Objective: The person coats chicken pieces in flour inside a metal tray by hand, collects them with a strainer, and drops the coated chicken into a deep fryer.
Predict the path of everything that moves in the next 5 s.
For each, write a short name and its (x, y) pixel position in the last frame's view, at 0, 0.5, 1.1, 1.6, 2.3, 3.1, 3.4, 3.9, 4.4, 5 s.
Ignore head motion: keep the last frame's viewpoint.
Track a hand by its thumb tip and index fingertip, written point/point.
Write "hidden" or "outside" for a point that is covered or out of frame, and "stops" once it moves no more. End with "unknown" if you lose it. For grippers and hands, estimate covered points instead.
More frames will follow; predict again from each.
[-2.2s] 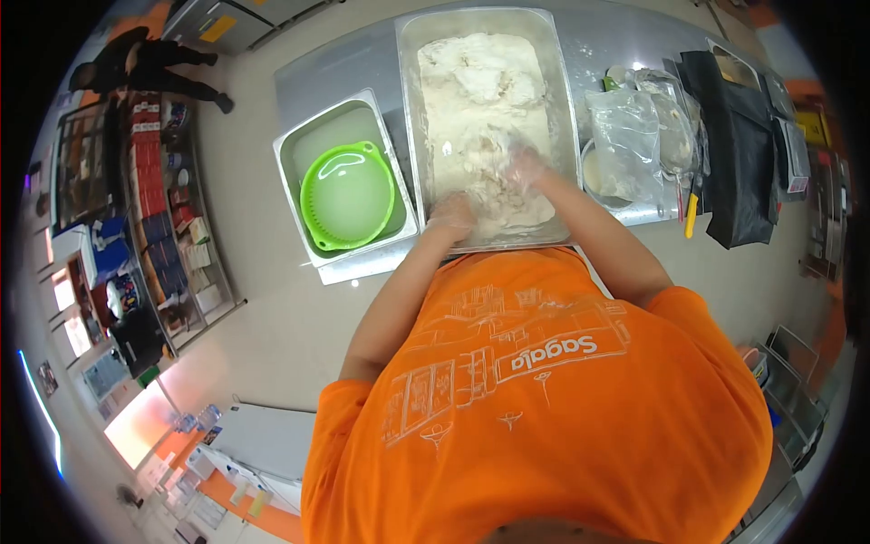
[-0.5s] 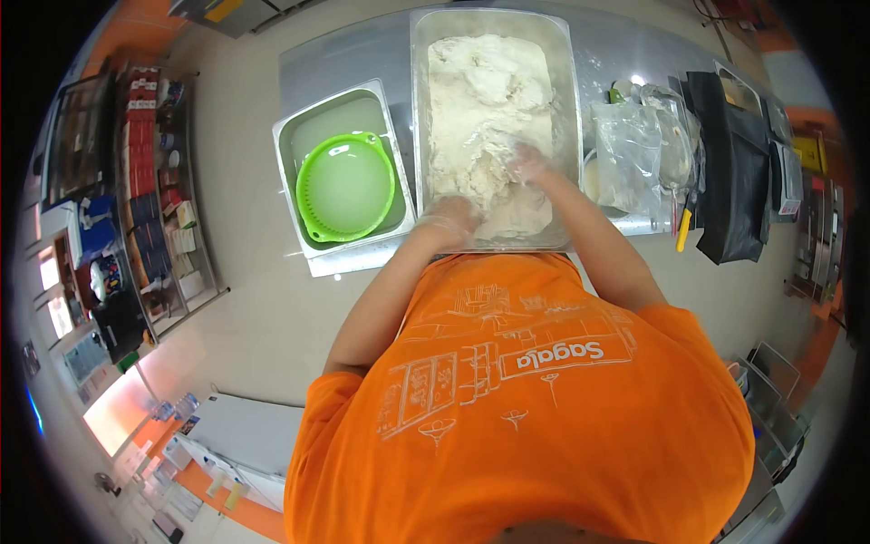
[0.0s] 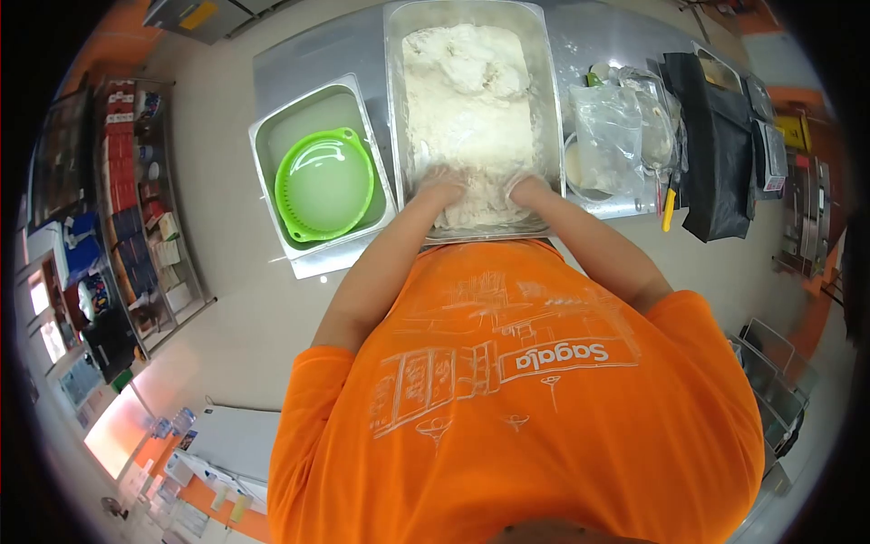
pile of flour-coated chicken pieces: (481, 197) (471, 179) (451, 174) (477, 203) (469, 162) (473, 207) (472, 205) (458, 162) (476, 199) (492, 186)
left hand: (462, 186)/(456, 180) (450, 161)/(430, 158) (462, 215)/(453, 203) (459, 175)/(457, 168) (452, 153)/(431, 153) (474, 182)/(459, 180) (454, 172)/(449, 180) (457, 227)/(448, 214) (472, 177)/(462, 166) (453, 166)/(439, 165)
right hand: (514, 193)/(513, 192) (482, 174)/(484, 163) (456, 170)/(446, 161) (496, 200)/(500, 194) (465, 165)/(465, 153) (501, 200)/(499, 199) (488, 195)/(486, 189) (480, 160)/(477, 154) (506, 182)/(512, 180) (516, 159)/(516, 154)

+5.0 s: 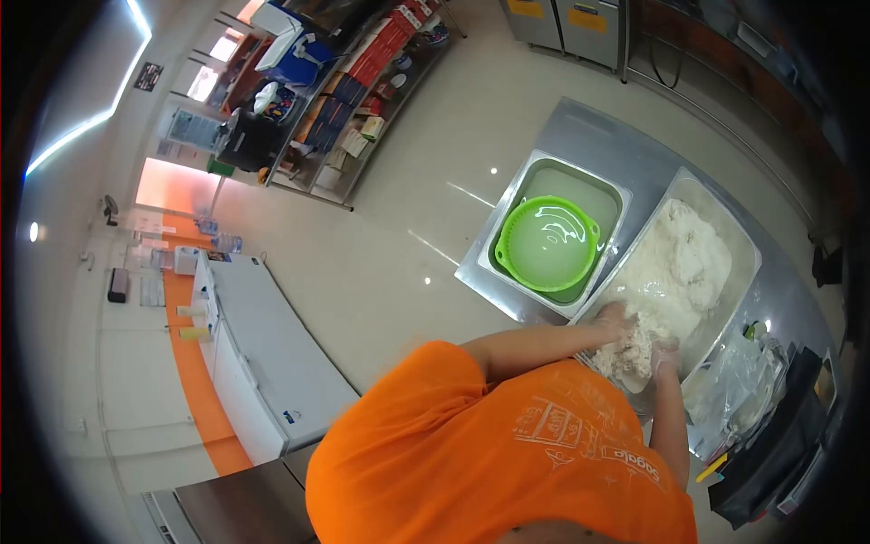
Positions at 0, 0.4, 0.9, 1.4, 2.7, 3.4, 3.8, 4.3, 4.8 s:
pile of flour-coated chicken pieces: (633, 350) (629, 325) (614, 350) (625, 334) (603, 351) (608, 343) (614, 358) (612, 354) (622, 324)
left hand: (632, 316)/(623, 305) (587, 364)/(593, 355) (625, 334)/(632, 316) (633, 308)/(618, 305) (623, 317)/(615, 319) (648, 309)/(633, 297) (626, 339)/(625, 330) (631, 323)/(619, 322) (600, 357)/(593, 340)
right hand: (660, 345)/(662, 342) (645, 318)/(659, 306) (634, 358)/(636, 356) (643, 346)/(649, 340) (622, 333)/(623, 335) (621, 336)/(622, 320) (634, 375)/(635, 371) (632, 352)/(634, 352) (646, 339)/(650, 330)

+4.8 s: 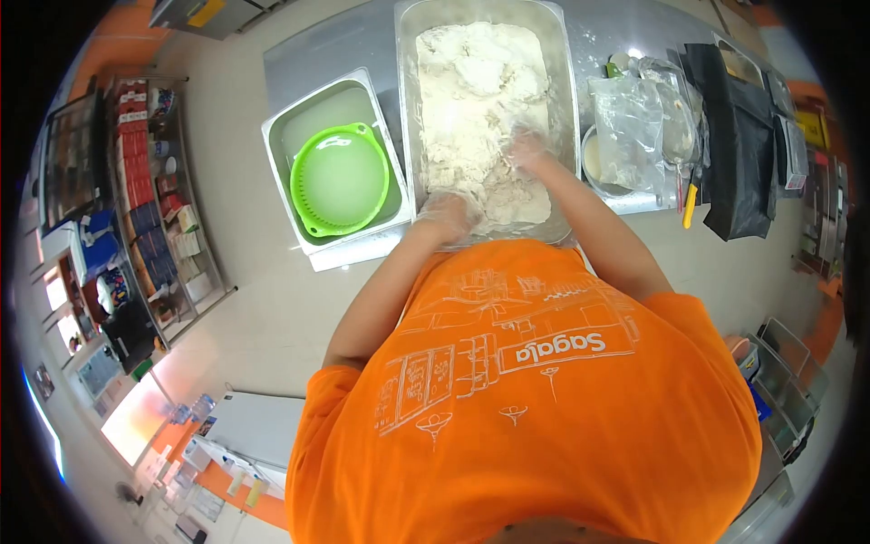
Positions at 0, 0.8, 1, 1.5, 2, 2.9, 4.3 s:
round metal mesh strainer: (669, 121) (669, 121) (669, 121) (661, 109) (694, 100) (471, 59) (438, 69)
pile of flour-coated chicken pieces: (476, 170) (489, 206) (485, 189) (485, 189) (485, 189) (475, 196) (504, 139)
left hand: (476, 220)/(458, 211) (557, 164)/(523, 140) (677, 218)/(657, 196) (685, 174)/(680, 175) (691, 183)/(673, 182) (420, 156)/(422, 154) (414, 143)/(410, 147)
right hand: (509, 162)/(506, 151) (518, 211)/(516, 211) (517, 219)/(510, 219) (528, 235)/(520, 230) (521, 204)/(509, 183) (510, 196)/(506, 173) (500, 147)/(501, 124)

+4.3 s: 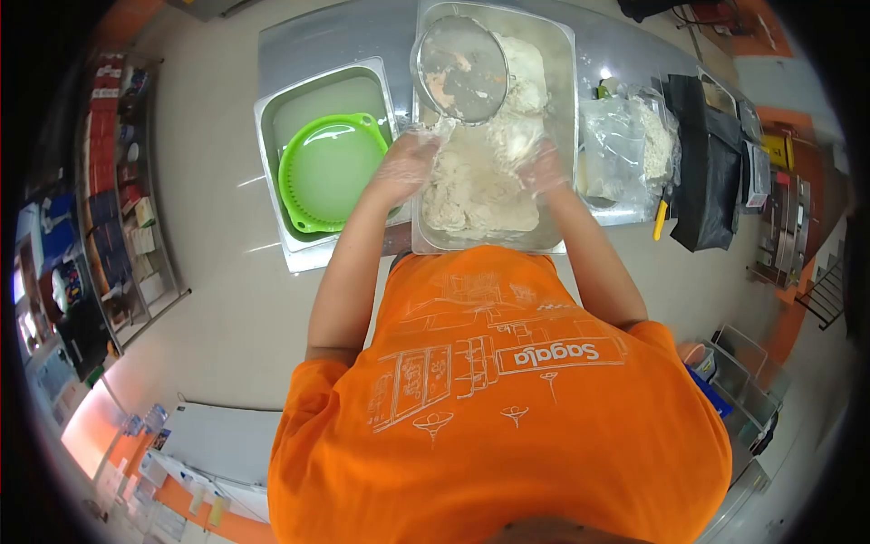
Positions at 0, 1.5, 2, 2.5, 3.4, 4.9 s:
round metal mesh strainer: (461, 69) (470, 81) (478, 96) (470, 97) (473, 102) (465, 103)
pile of flour-coated chicken pieces: (510, 147) (465, 85) (484, 105) (468, 110) (478, 107) (480, 111)
left hand: (443, 138)/(429, 142) (444, 164)/(443, 151) (444, 171)/(439, 166) (443, 171)/(443, 168) (446, 173)/(441, 159) (449, 204)/(440, 191)
right hand: (505, 154)/(507, 132) (461, 183)/(455, 168) (521, 128)/(519, 107) (496, 205)/(481, 182) (522, 168)/(523, 149) (503, 188)/(503, 185)

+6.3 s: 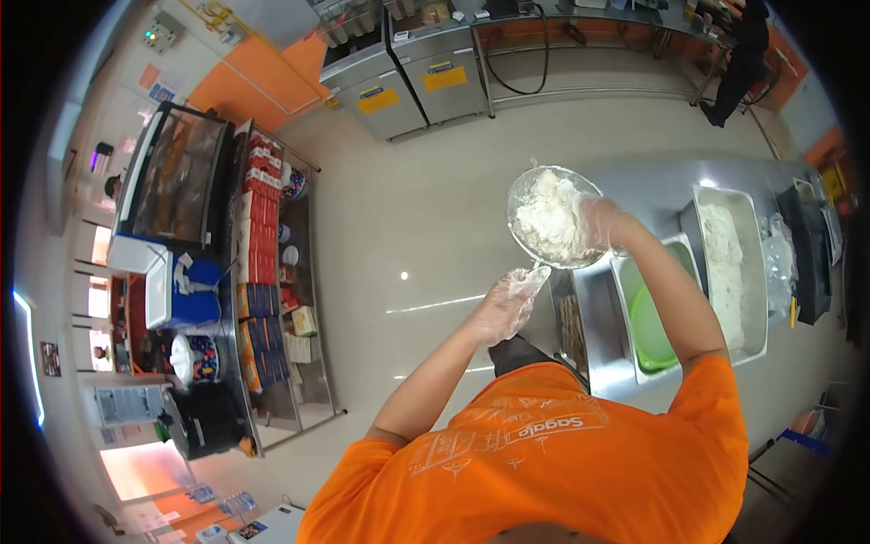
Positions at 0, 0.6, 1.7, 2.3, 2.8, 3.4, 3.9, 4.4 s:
round metal mesh strainer: (557, 216) (362, 29) outside outside outside outside outside outside
pile of flour-coated chicken pieces: (552, 216) (363, 37) outside outside outside outside outside outside
left hand: (533, 289)/(532, 280) (356, 65)/(357, 67) outside outside outside outside outside outside
right hand: (589, 236)/(592, 227) (392, 45)/(391, 38) outside outside outside outside outside outside

